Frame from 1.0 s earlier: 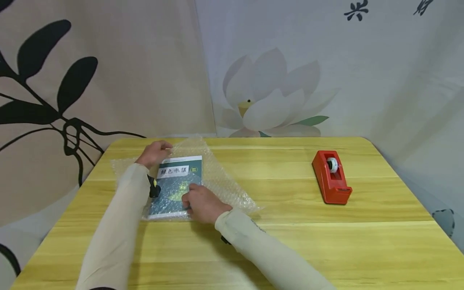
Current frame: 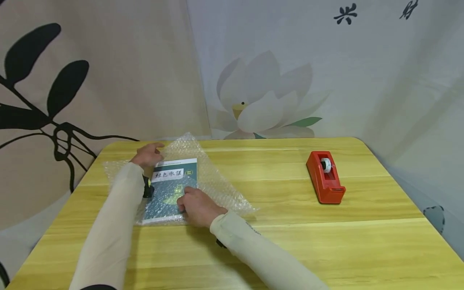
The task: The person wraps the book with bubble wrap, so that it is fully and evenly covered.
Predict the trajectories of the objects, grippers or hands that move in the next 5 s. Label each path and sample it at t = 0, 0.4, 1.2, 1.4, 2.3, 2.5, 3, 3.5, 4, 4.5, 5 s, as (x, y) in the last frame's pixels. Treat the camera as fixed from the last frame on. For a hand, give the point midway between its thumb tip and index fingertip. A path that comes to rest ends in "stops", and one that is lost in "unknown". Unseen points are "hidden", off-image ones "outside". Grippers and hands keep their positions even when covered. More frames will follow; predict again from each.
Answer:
left hand: (160, 152) (163, 155) (165, 158) (165, 162) (168, 178) (167, 183) (167, 184) (167, 184) (165, 179) (122, 169) (114, 179)
right hand: (181, 213) (181, 213) (181, 213) (180, 214) (180, 214) (181, 215) (181, 201) (181, 195) stops

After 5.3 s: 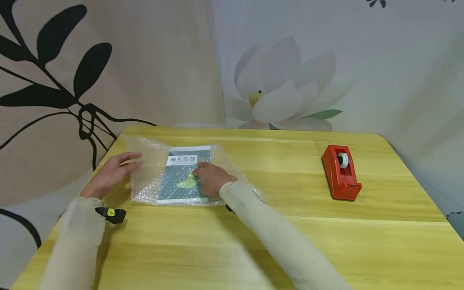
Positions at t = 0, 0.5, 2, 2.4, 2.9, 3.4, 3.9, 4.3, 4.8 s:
clear bubble wrap sheet: (190, 175) (189, 174) (197, 177) (196, 176) (196, 176) (195, 176) (196, 177) (197, 177) (200, 177)
left hand: (138, 158) (152, 154) (187, 168) (178, 172) (176, 167) (181, 171) stops
right hand: (195, 181) (194, 181) (194, 181) (195, 181) (194, 181) (194, 181) (194, 181) (195, 180) (231, 177)

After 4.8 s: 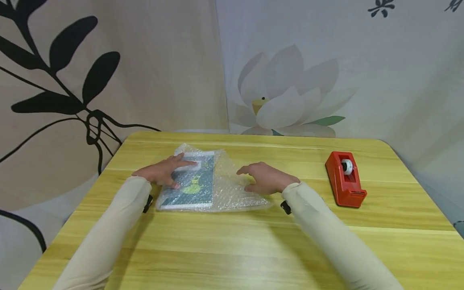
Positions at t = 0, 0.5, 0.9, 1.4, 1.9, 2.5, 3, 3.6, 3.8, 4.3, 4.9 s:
clear bubble wrap sheet: (204, 182) (204, 182) (204, 182) (204, 182) (203, 182) (202, 181) (198, 181) (190, 180) stops
right hand: (236, 182) (247, 189) (245, 190) (245, 184) (246, 180) (227, 186) (216, 182) (198, 191) (196, 194) (196, 198) (193, 202)

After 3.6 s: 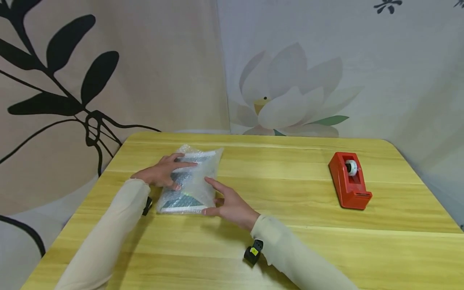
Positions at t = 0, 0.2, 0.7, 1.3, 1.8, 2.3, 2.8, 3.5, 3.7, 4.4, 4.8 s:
left hand: (185, 177) (183, 176) (181, 175) (184, 175) (183, 176) (182, 180) (181, 189) (182, 193) stops
right hand: (199, 193) (197, 196) (197, 200) (194, 205) (195, 204) (195, 204) (194, 205) (196, 202) (203, 200) (231, 188) (245, 186)

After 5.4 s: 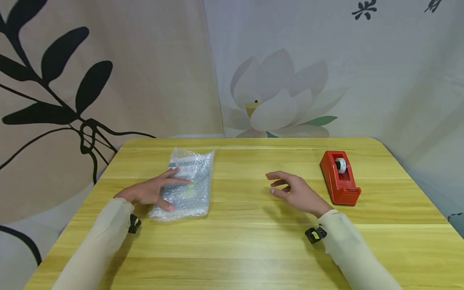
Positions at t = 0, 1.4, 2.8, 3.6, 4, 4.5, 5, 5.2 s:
strip of clear tape: hidden hidden hidden (347, 166) (346, 154) (354, 160) (355, 186) (355, 189)
right hand: (263, 183) (333, 174) (345, 184) (344, 165) (344, 145) (358, 157) (352, 197) (351, 198)

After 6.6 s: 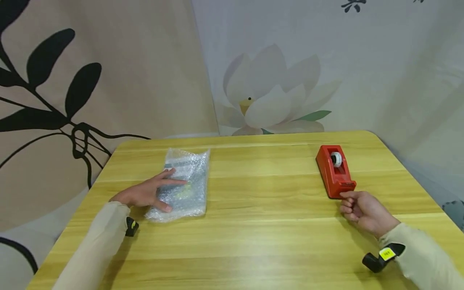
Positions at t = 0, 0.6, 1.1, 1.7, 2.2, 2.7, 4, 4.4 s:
strip of clear tape: (341, 193) (310, 184) (281, 180) (241, 179) (217, 175) (199, 176) (189, 185) (189, 185)
right hand: (335, 195) (305, 189) (280, 187) (239, 184) (212, 178) (194, 179) (185, 181) (185, 181)

